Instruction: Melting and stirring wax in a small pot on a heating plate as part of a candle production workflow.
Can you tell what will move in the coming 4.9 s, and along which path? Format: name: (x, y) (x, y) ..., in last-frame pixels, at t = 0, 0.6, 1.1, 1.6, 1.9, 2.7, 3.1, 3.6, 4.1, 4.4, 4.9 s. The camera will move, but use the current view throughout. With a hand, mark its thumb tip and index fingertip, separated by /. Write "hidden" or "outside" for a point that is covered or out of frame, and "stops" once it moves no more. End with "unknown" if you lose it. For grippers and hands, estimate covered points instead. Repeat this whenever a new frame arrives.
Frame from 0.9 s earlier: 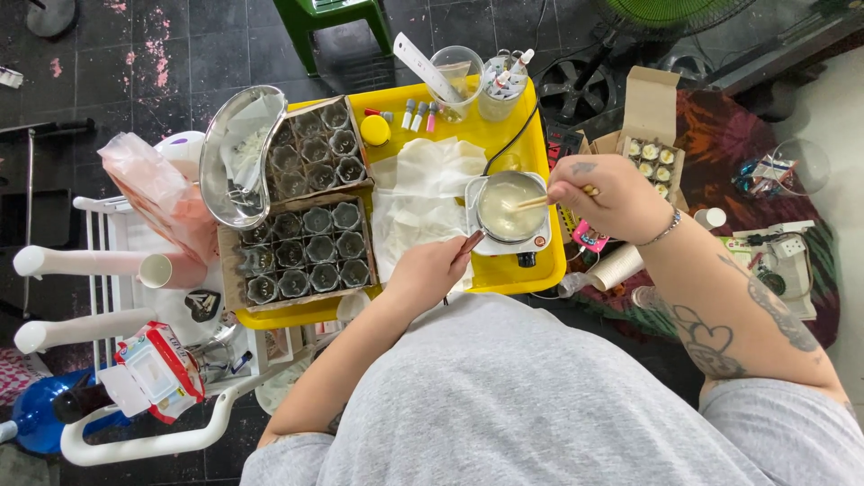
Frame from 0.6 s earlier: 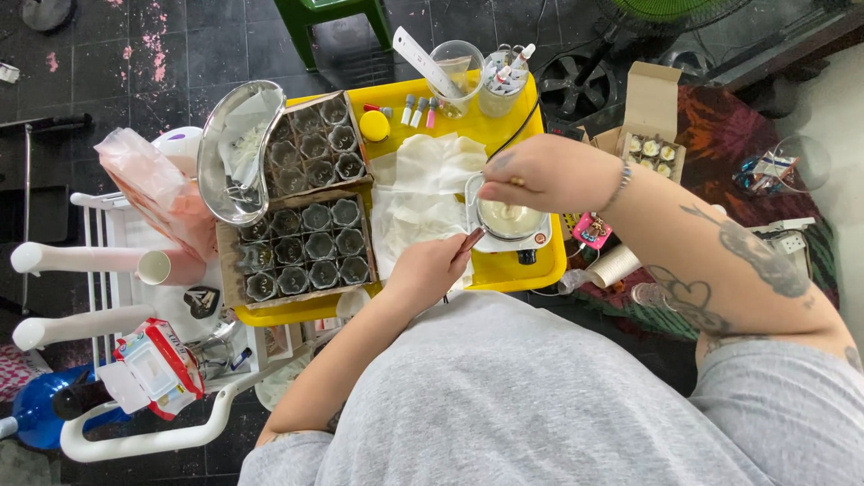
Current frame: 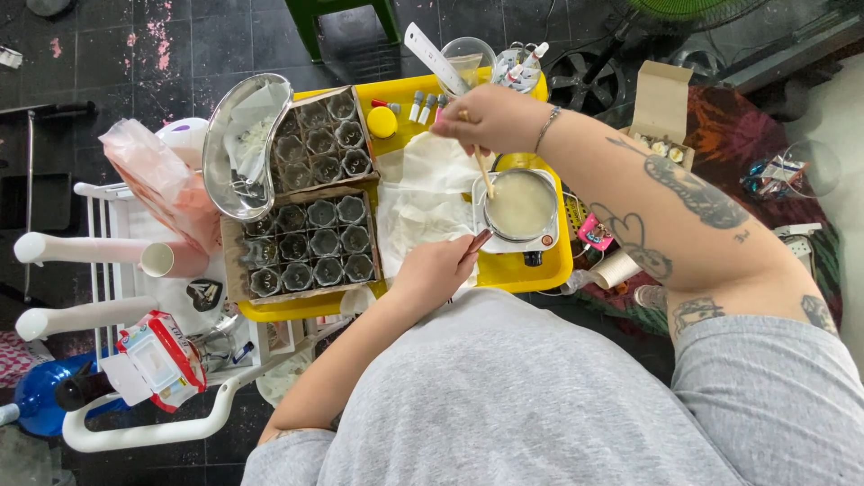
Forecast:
pair of wooden chopsticks: (478, 158) (586, 153) (568, 215) (578, 229) (579, 228) (584, 237) (546, 224) (543, 238) (551, 256) (557, 233) (540, 248)
right hand: (432, 140)/(465, 154) (615, 93)/(604, 129) (594, 201)/(589, 225) (640, 216)/(612, 237) (620, 225)/(599, 241) (613, 227)/(604, 246) (533, 236)/(541, 233) (534, 256)/(541, 251) (547, 261)/(551, 261) (550, 245)/(556, 241) (532, 265)/(540, 261)

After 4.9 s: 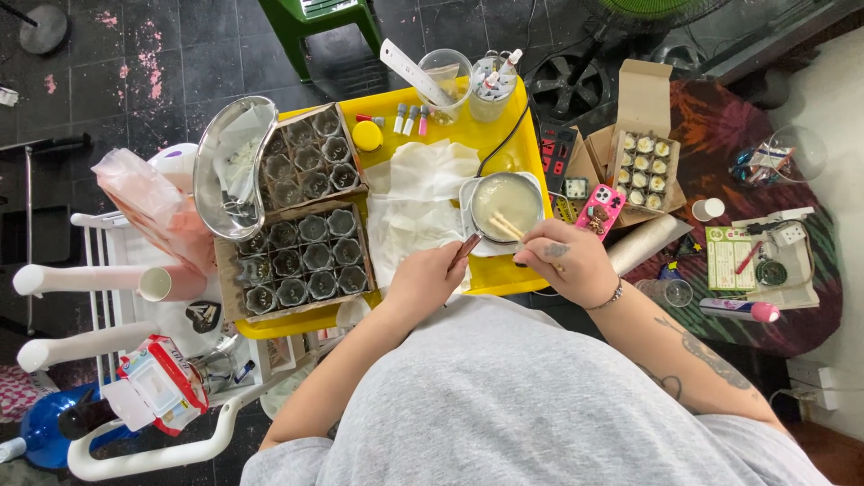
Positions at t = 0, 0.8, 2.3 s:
pair of wooden chopsticks: (525, 242) (545, 229) (557, 228)
right hand: (519, 259)/(526, 254) (534, 244)/(539, 239) (551, 229)/(555, 231)

